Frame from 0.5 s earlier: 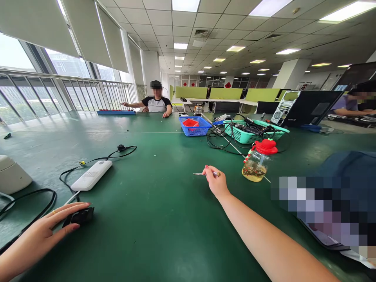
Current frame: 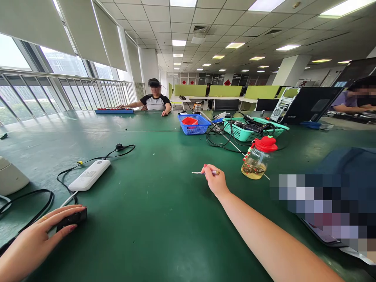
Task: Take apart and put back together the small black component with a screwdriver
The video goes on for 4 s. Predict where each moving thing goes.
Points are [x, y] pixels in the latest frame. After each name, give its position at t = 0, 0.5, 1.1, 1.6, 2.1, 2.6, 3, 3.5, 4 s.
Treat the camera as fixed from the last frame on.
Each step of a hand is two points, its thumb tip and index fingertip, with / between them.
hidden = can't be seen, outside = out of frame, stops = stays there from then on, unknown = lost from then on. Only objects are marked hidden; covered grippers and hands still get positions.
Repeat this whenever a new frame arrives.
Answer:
small screwdriver with purple handle: [206, 172] [203, 174] [197, 181] [192, 192] [190, 196] [192, 193] [192, 192] [194, 186] [192, 193]
black component body: [81, 213] [84, 210] [180, 176] stops
right hand: [205, 165]/[204, 176] [200, 168]/[199, 178] [193, 179]/[193, 186] [186, 190]/[186, 196] [183, 193]/[185, 196] [186, 188]/[186, 193] [187, 187]/[187, 193] [189, 183]/[189, 189] [187, 188]/[187, 193]

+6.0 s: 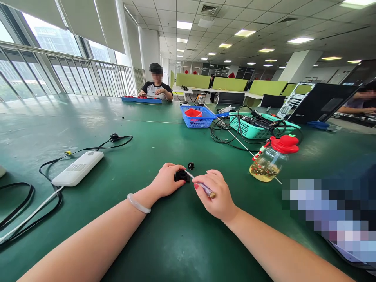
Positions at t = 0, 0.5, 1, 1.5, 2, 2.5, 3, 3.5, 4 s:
small screwdriver with purple handle: [201, 185] [201, 187] [200, 189] [207, 180] [206, 174] [206, 176] [206, 175] [205, 172] [200, 176]
black component body: [182, 175] [181, 176] [183, 176] [183, 176] [182, 176] [182, 176] [181, 170] [174, 169] [179, 172]
left hand: [184, 181]/[186, 170] [184, 182]/[186, 170] [183, 182]/[187, 170] [184, 182]/[188, 170] [185, 182]/[188, 170] [184, 181]/[188, 170] [183, 174]/[187, 164] [171, 171]/[176, 164] [183, 175]/[185, 165]
right hand: [197, 183]/[193, 184] [199, 183]/[195, 191] [197, 186]/[193, 193] [204, 174]/[200, 184] [206, 167]/[201, 176] [204, 171]/[200, 178] [204, 171]/[198, 174] [201, 171]/[198, 170] [196, 176]/[192, 174]

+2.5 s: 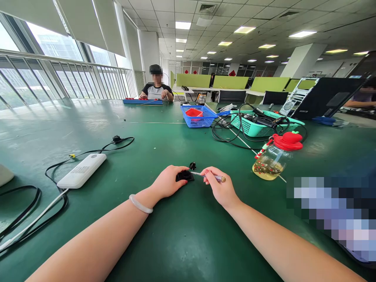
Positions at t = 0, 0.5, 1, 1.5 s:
black component body: [184, 176] [183, 170] [176, 169] [181, 172]
left hand: [186, 181]/[189, 169] [185, 174]/[189, 164] [173, 171]/[178, 165] [184, 175]/[186, 164]
right hand: [206, 170]/[201, 177] [205, 170]/[200, 174] [203, 171]/[199, 170] [198, 176]/[194, 174]

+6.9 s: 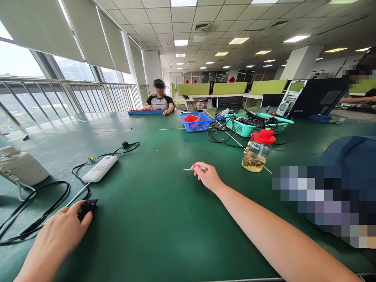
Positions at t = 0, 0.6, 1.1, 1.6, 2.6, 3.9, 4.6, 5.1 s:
small screwdriver with purple handle: [196, 169] [195, 165] [192, 167] [190, 176] [193, 171] [185, 185] stops
black component body: [87, 208] [122, 180] [177, 169] stops
left hand: [90, 206]/[83, 201] [125, 181]/[121, 177] [182, 170]/[176, 168] [177, 172]/[181, 165] stops
right hand: [193, 165]/[191, 171] [193, 165]/[190, 167] [190, 169]/[187, 166] [187, 175]/[183, 177] [191, 170]/[188, 173] [185, 184]/[182, 187] [185, 183]/[182, 185] [185, 182]/[182, 184]

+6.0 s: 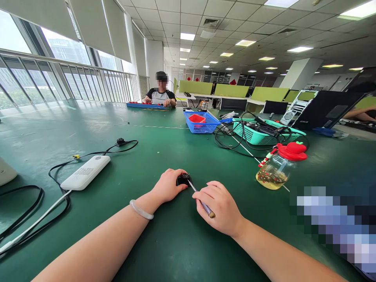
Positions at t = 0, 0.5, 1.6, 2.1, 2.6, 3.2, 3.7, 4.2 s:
small screwdriver with purple handle: [201, 201] [209, 189] [211, 191] [212, 187] [214, 183] [207, 189] [203, 194] [205, 190]
black component body: [183, 179] [184, 180] [185, 183] [187, 185] stops
left hand: [185, 185]/[188, 176] [187, 186]/[188, 176] [189, 189]/[188, 179] [187, 190]/[191, 179] [191, 195]/[194, 180] stops
right hand: [200, 198]/[194, 199] [206, 188]/[201, 188] [207, 185]/[204, 194] [208, 183]/[209, 184] [213, 182]/[218, 168] [212, 190]/[208, 183] [207, 197]/[199, 191] [206, 190]/[201, 186]

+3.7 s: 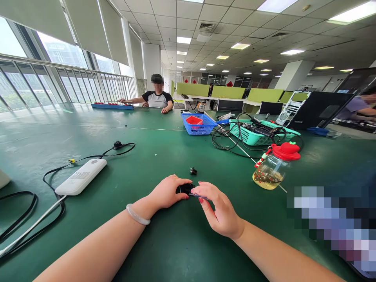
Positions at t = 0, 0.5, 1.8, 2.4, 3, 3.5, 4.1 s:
small screwdriver with purple handle: [199, 196] [201, 192] [202, 189] [202, 182] [206, 177] [203, 179] [210, 188]
black component body: [186, 189] [186, 189] [183, 181] [176, 182] [177, 181] [177, 182] [181, 185]
small round black part: [193, 171] [193, 171] [193, 171] [193, 171] [194, 170] [186, 178] [185, 185]
left hand: [190, 196]/[193, 182] [189, 196]/[193, 183] [185, 184]/[191, 176] [177, 181]/[179, 178] [182, 184]/[184, 179] [183, 187]/[183, 172] [186, 188]/[189, 181]
right hand: [203, 199]/[195, 194] [202, 192]/[197, 188] [204, 191]/[200, 188] [203, 186]/[197, 181] [208, 181]/[201, 175] [206, 183]/[199, 178] [221, 167]/[218, 166]

